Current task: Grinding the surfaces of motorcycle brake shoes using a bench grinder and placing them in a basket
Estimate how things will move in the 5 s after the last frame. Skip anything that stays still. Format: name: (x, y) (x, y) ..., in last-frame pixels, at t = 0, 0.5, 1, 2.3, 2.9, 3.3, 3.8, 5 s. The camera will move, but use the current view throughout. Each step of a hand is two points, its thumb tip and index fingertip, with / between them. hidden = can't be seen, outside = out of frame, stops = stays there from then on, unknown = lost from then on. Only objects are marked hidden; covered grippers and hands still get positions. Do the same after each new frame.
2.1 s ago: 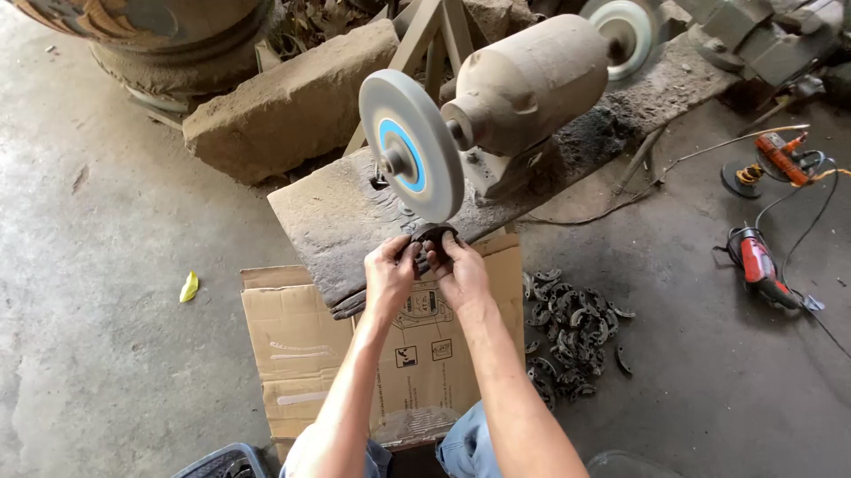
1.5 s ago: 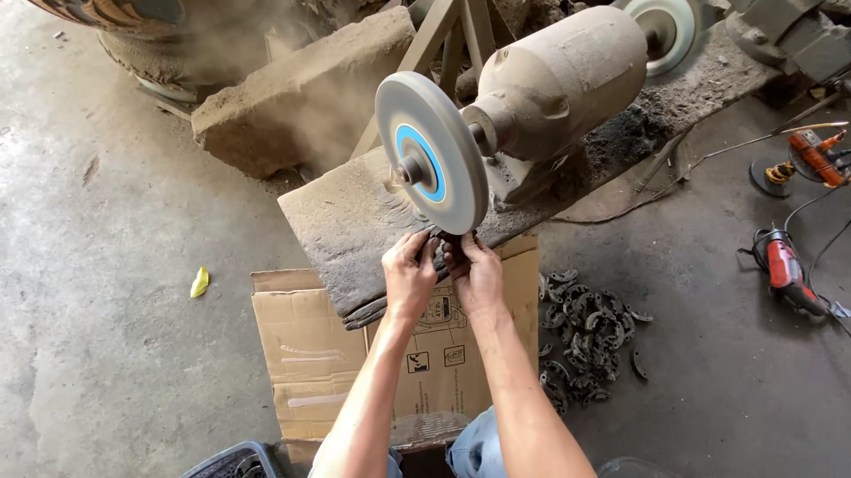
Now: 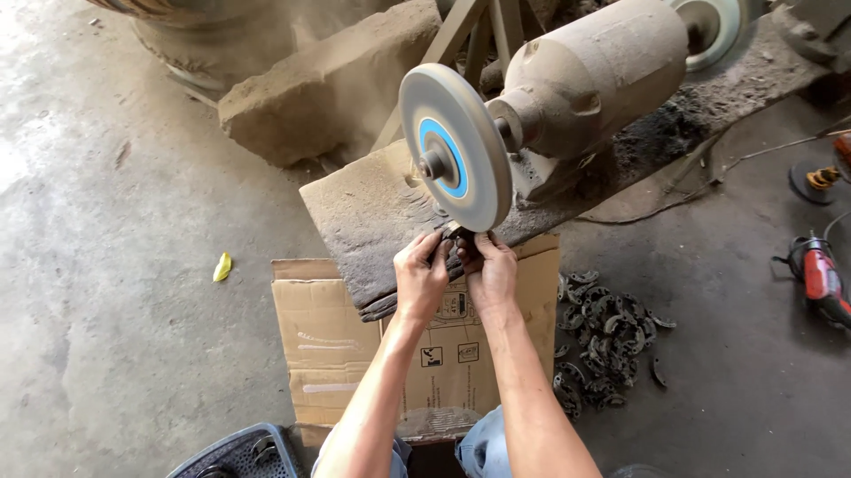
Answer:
curved brake shoe with tan lining: (457, 232) (454, 231) (443, 233) (454, 236) (447, 237) (444, 236) stops
left hand: (445, 240)/(452, 235) (444, 246)/(449, 240) (434, 249)/(437, 239) (447, 250)/(446, 241) (440, 261)/(442, 252) (436, 262)/(440, 254) (429, 255)/(430, 244) (419, 257)/(421, 244)
right hand: (479, 226)/(474, 227) (475, 225)/(470, 225) (463, 223)/(457, 222) (479, 225)/(471, 229) (466, 230)/(459, 232) (464, 226)/(455, 234) (460, 225)/(451, 228) (453, 234)/(446, 232)

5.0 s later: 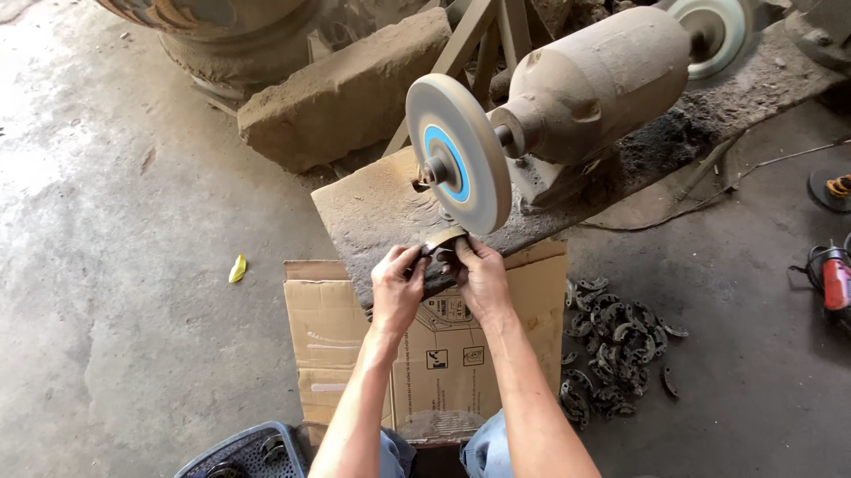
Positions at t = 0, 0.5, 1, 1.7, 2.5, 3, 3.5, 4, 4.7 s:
curved brake shoe with tan lining: (443, 238) (456, 231) (444, 236) (473, 240) (464, 240) (480, 237) (445, 240) (471, 240) (443, 243)
left hand: (422, 258)/(425, 246) (440, 245)/(441, 238) (426, 252)/(429, 245) (460, 237)/(464, 232) (449, 254)/(450, 244) (457, 241)/(462, 237) (440, 268)/(444, 259) (447, 250)/(453, 238) (426, 263)/(429, 254)
right hand: (456, 236)/(450, 235) (474, 230)/(468, 231) (460, 234)/(456, 235) (497, 226)/(493, 226) (485, 236)/(480, 237) (495, 233)/(486, 237) (462, 231)/(456, 233) (488, 240)/(485, 241) (460, 241)/(459, 239)

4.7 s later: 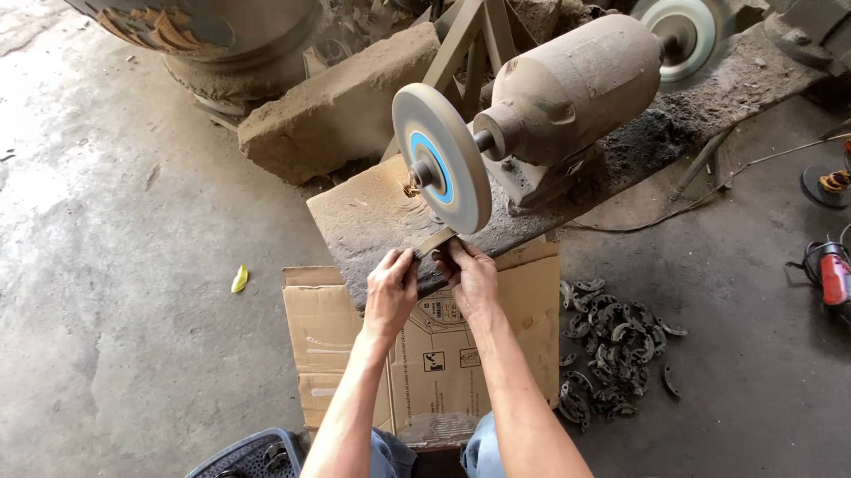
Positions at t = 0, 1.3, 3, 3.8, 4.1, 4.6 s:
curved brake shoe with tan lining: (433, 242) (315, 356) hidden hidden hidden hidden
curved brake shoe with silver face: hidden hidden hidden (572, 361) (609, 330) (506, 253)
left hand: (416, 261)/(420, 252) (314, 394)/(322, 376) unknown
right hand: (451, 240)/(450, 239) (390, 303)/(388, 307) (555, 458)/(558, 455) (578, 364)/(578, 361) (601, 332)/(608, 328) (507, 256)/(507, 247)

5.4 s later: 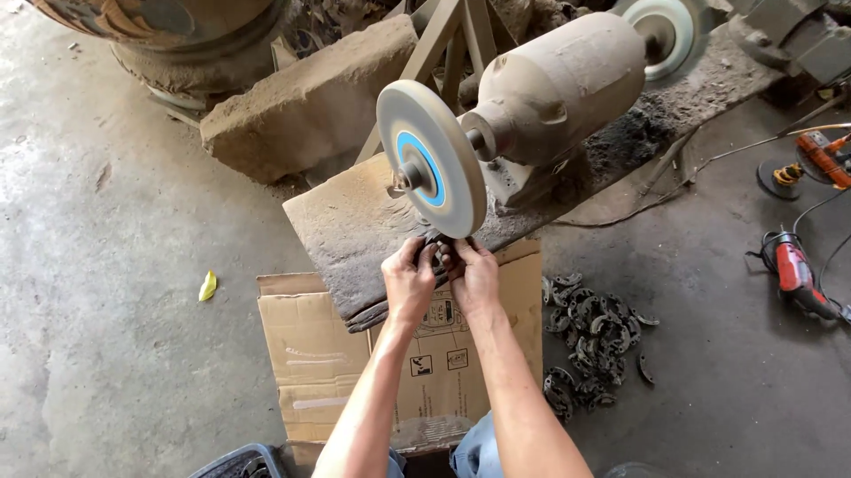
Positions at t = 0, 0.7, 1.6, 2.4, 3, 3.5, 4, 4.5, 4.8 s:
curved brake shoe with silver face: (440, 240) (452, 244) (447, 245) (430, 244) (432, 244) (431, 242) (426, 241) (419, 244) (425, 239)
left hand: (428, 244)/(431, 243) (437, 246)/(444, 243) (433, 251)/(438, 245) (417, 259)/(421, 249) (428, 261)/(432, 252) (424, 258)/(426, 248) (416, 256)/(417, 245) (404, 268)/(407, 257) (413, 260)/(416, 250)
right hand: (455, 233)/(456, 230) (464, 231)/(462, 227) (461, 234)/(459, 229) (445, 239)/(443, 234) (446, 236)/(443, 235) (445, 234)/(441, 236) (440, 239)/(438, 240) (426, 245)/(427, 242) (435, 238)/(435, 236)

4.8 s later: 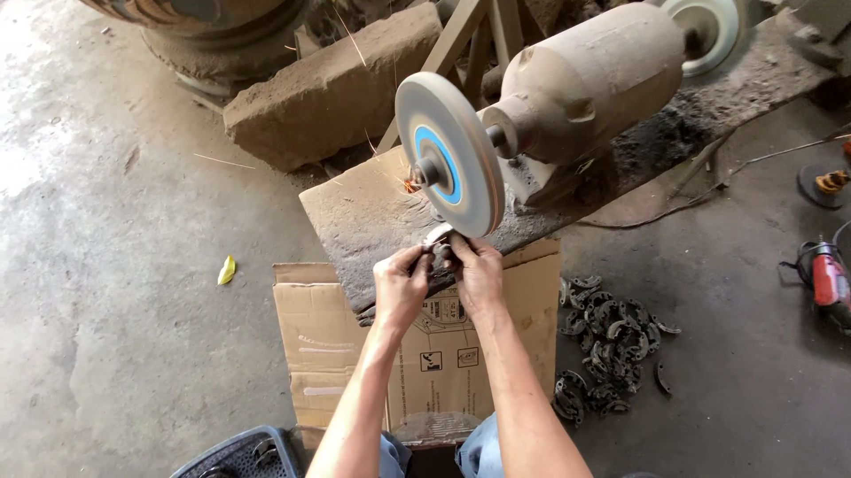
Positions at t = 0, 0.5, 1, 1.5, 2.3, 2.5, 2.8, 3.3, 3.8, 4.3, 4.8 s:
curved brake shoe with silver face: (439, 235) (431, 235) (431, 239) (433, 236) (444, 238) (468, 242) (458, 239) (461, 239) (455, 240) (475, 242) (469, 242)
left hand: (426, 256)/(429, 245) (417, 255)/(417, 245) (415, 257)/(415, 247) (418, 254)/(421, 246) (427, 255)/(432, 249) (453, 247)/(460, 243) (448, 250)/(456, 243) (449, 251)/(456, 242) (445, 256)/(452, 247) (463, 247)/(469, 240) (459, 250)/(465, 247)
right hand: (450, 234)/(449, 232) (441, 233)/(441, 230) (442, 239)/(442, 235) (444, 238)/(443, 236) (463, 244)/(464, 239) (486, 232)/(488, 228) (477, 228)/(476, 226) (479, 229)/(479, 228) (472, 228)/(469, 229) (492, 223)/(489, 225) (487, 226)/(484, 225)

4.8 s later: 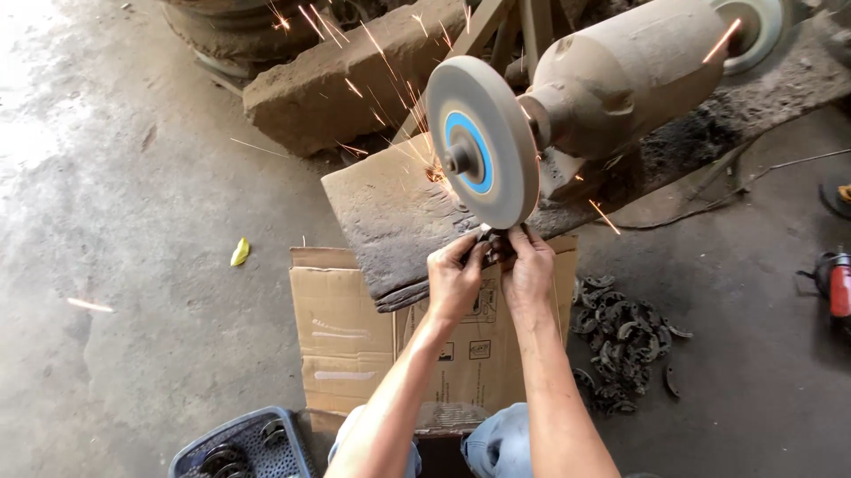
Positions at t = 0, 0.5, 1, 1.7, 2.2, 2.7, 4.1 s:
curved brake shoe with silver face: (492, 234) (501, 235) (499, 235) (496, 234) (497, 236) (460, 233) (458, 225)
left hand: (482, 241)/(488, 239) (492, 231)/(498, 230) (484, 230)/(491, 227) (485, 239)/(489, 233) (482, 239)/(486, 231) (439, 252)/(441, 239) (448, 239)/(451, 234)
right hand: (510, 218)/(507, 218) (518, 209)/(518, 208) (516, 216)/(516, 214) (511, 213)/(510, 212) (514, 212)/(510, 209) (470, 235)/(468, 232) (471, 224)/(467, 224)

